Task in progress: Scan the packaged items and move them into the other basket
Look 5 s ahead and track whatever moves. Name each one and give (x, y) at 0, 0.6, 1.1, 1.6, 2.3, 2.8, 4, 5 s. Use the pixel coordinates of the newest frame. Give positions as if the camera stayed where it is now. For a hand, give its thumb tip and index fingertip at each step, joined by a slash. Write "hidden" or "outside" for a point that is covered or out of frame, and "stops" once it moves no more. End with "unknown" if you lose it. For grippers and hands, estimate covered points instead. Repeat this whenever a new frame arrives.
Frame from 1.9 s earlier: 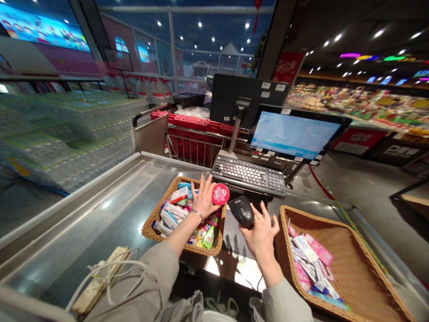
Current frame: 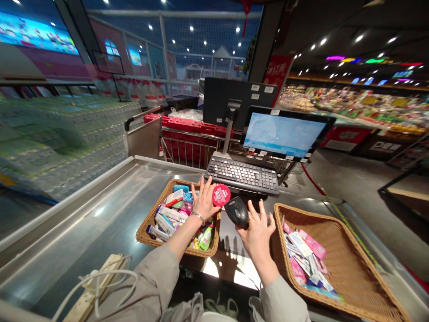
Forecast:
black handheld barcode scanner: (237, 211) (256, 209) (279, 216) (315, 230) (355, 252) (327, 236) (257, 213) (249, 210)
round red candy container: (221, 195) (231, 197) (250, 201) (276, 209) (310, 230) hidden (315, 242) (315, 242)
left hand: (221, 205)/(216, 184) (231, 206)/(226, 185) (250, 211)/(246, 187) (276, 221)/(273, 195) (299, 237)/(311, 217) (282, 226)/(281, 204) (200, 216)/(202, 201) (198, 217)/(198, 213)
right hand: (242, 223)/(241, 211) (257, 220)/(259, 212) (278, 224)/(284, 221) (311, 236)/(318, 236) (347, 257)/(368, 256) (325, 245)/(331, 242) (257, 221)/(260, 217) (249, 219)/(252, 214)

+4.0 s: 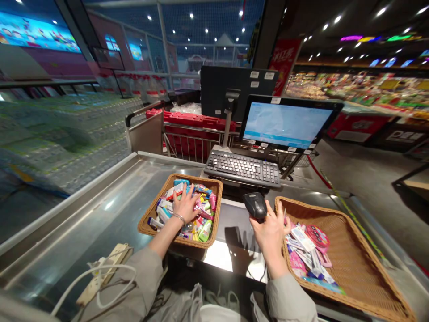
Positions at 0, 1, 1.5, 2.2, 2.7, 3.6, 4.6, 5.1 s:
black handheld barcode scanner: (255, 206) (247, 203) (248, 204) (240, 203) (230, 203) (226, 206) (240, 205) (266, 209)
thin purple candy stick: (203, 213) (203, 213) (203, 212) (201, 190) (213, 188) (218, 188) (228, 191) (243, 196)
left hand: (199, 209)/(201, 195) (197, 210)/(197, 206) (197, 206)/(196, 207) (193, 192)/(194, 189) (204, 191)/(205, 188) (209, 191)/(209, 189) (217, 193)/(218, 190) (235, 195)/(235, 192)
right hand: (255, 214)/(258, 209) (246, 212)/(250, 207) (247, 212)/(250, 206) (240, 212)/(242, 209) (232, 214)/(232, 208) (230, 216)/(229, 205) (243, 217)/(243, 210) (265, 219)/(270, 211)

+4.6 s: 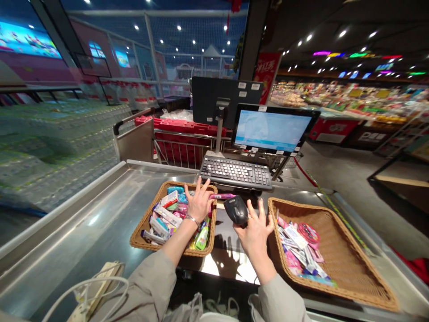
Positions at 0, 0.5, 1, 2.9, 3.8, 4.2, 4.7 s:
black handheld barcode scanner: (236, 209) (261, 211) (289, 218) (314, 227) (262, 210) (246, 205) (234, 201)
thin purple candy stick: (223, 196) (239, 200) (260, 206) (288, 223) hidden hidden hidden
left hand: (213, 198)/(213, 195) (231, 200)/(230, 196) (250, 202)/(251, 199) (279, 218)/(284, 209) (222, 212)/(223, 199) (194, 207)/(192, 197) (175, 206)/(170, 194)
right hand: (240, 221)/(239, 214) (261, 222)/(264, 213) (286, 225)/(294, 220) (309, 229)/(316, 231) (259, 217)/(264, 213) (244, 213)/(248, 209) (233, 208)/(237, 204)

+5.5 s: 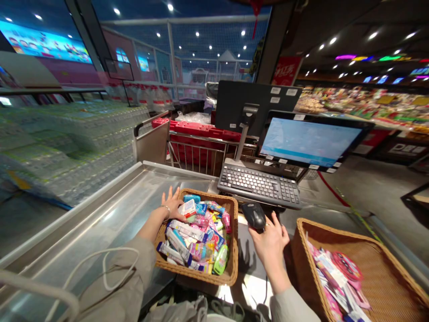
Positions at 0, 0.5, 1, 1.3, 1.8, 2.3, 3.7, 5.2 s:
black handheld barcode scanner: (254, 216) (256, 216) (261, 223) (260, 228) (258, 230) (257, 231) (283, 239) (419, 307)
small white and red box: (188, 208) (201, 203) (226, 204) (234, 205) (237, 205) (236, 205) (256, 209) (345, 266)
left hand: (185, 222)/(185, 205) (201, 215)/(201, 195) (225, 214)/(223, 193) (232, 215)/(230, 194) (235, 216)/(232, 194) (235, 216)/(232, 193) (253, 220)/(250, 196) (332, 274)/(340, 247)
right hand: (252, 224)/(256, 219) (255, 225)/(258, 220) (263, 235)/(263, 228) (264, 241)/(263, 232) (264, 244)/(262, 234) (264, 245)/(260, 236) (288, 255)/(285, 246) (408, 309)/(409, 312)

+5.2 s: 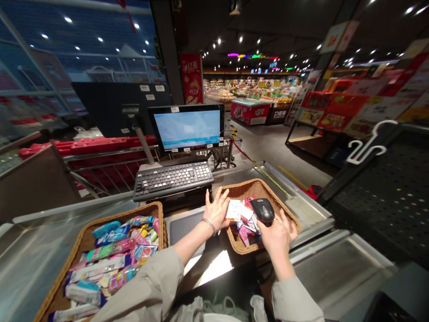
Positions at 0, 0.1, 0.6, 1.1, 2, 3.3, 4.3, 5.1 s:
black handheld barcode scanner: (263, 210) (265, 211) (271, 212) (252, 205) (200, 206) (174, 216) (171, 221) (170, 222)
small white and red box: (235, 210) (237, 212) (243, 219) hidden hidden hidden hidden hidden
green and teal candy pack: (99, 253) (99, 253) (99, 253) (99, 253) (99, 253) (99, 253) (119, 240) (139, 222)
left hand: (231, 220)/(231, 199) (233, 222)/(234, 201) (245, 230)/(242, 204) (227, 222)/(221, 198) (152, 240)/(142, 222) (88, 264)/(98, 252) (111, 249)/(112, 241) (131, 231)/(131, 222)
right hand: (258, 215)/(263, 216) (260, 216)/(264, 217) (266, 217)/(270, 218) (247, 210)/(252, 213) (197, 215)/(203, 212) (170, 226)/(177, 220) (170, 231)/(175, 224) (173, 232)/(174, 224)

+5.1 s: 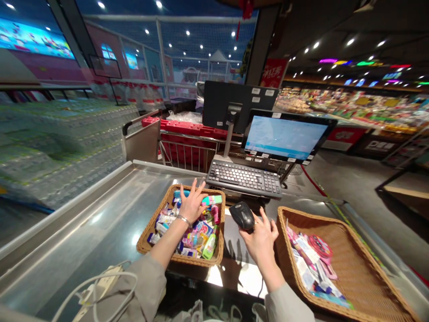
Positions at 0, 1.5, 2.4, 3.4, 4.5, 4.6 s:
black handheld barcode scanner: (242, 216) (247, 221) (258, 224) (315, 239) (351, 258) (349, 256)
green and teal candy pack: (212, 200) (232, 202) (242, 204) (294, 223) (324, 257) (324, 257)
left hand: (207, 204)/(208, 197) (225, 207)/(227, 198) (234, 207)/(236, 199) (283, 225)/(285, 215) (308, 243)/(319, 233) (308, 243)/(314, 228)
right hand: (244, 226)/(244, 219) (251, 233)/(247, 225) (263, 237)/(261, 228) (310, 246)/(315, 241) (344, 263)/(348, 263) (342, 260)/(345, 262)

